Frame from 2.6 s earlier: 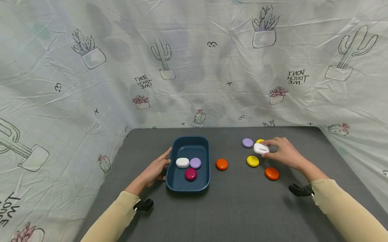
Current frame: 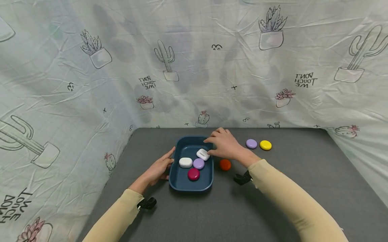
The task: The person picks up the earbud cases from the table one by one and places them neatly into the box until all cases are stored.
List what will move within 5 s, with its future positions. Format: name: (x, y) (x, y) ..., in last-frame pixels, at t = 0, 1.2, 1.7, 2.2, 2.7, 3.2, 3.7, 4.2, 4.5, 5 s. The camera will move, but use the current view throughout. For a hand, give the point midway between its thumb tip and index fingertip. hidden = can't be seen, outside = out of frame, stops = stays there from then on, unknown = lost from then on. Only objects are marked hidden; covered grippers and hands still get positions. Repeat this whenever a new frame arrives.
right hand: (204, 149) (249, 142) (266, 153) (273, 163) (275, 172) (275, 177) stops

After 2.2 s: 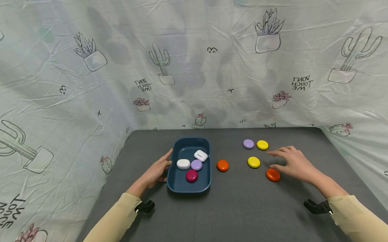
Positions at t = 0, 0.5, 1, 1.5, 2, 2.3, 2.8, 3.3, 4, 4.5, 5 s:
round orange earbud case: (273, 175) (273, 175) (273, 175) (273, 175) (273, 175) (273, 174) (273, 176) (273, 177) (273, 177) (271, 175) (259, 163)
right hand: (268, 162) (270, 171) (270, 176) (271, 177) (271, 177) (271, 177) (270, 179) (271, 180) (271, 180) (270, 177) (258, 165)

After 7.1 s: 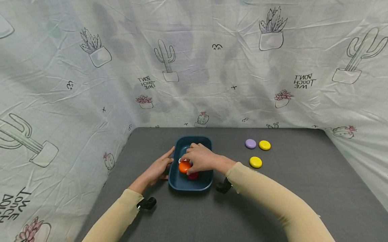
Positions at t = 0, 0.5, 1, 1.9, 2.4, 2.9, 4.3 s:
round orange earbud case: (185, 166) (182, 180) stops
right hand: (181, 169) (189, 162) (226, 159) (272, 148) (271, 146) (268, 148) (266, 147)

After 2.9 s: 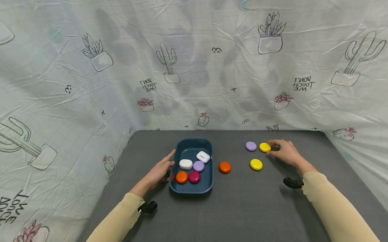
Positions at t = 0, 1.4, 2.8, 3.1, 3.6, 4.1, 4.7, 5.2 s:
round yellow earbud case: (265, 147) (265, 147) (266, 147) (261, 144) (243, 144) (224, 150) (206, 163) (204, 169)
right hand: (266, 148) (265, 148) (264, 148) (259, 145) (241, 145) (222, 152) (203, 165) (200, 171)

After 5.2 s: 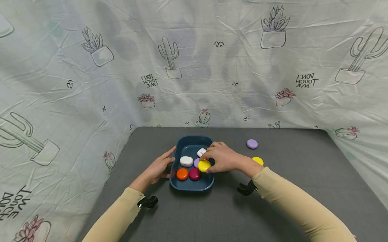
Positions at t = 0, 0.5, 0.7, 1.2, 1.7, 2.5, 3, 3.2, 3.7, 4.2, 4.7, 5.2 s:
round yellow earbud case: (258, 161) (258, 161) (258, 161) (258, 161) (258, 161) (258, 161) (258, 161) (258, 161) (257, 164) (254, 160) (230, 146) (209, 144)
right hand: (201, 168) (205, 162) (208, 160) (215, 154) (234, 148) (252, 153) (255, 158) (255, 161) (255, 164) (253, 161) (229, 149) (207, 146)

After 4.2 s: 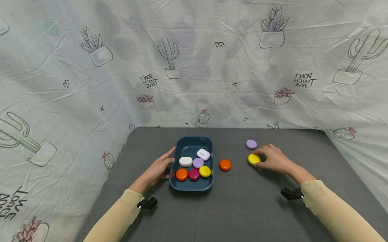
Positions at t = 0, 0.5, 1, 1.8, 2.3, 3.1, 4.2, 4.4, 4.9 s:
round yellow earbud case: (254, 159) (231, 146) (210, 143) (194, 150) (194, 157) stops
left hand: (173, 154) (172, 154) (173, 153) (172, 153) (172, 153) (173, 153) (173, 161) stops
right hand: (252, 161) (229, 148) (207, 145) (191, 150) (195, 147) (231, 137) (253, 147) stops

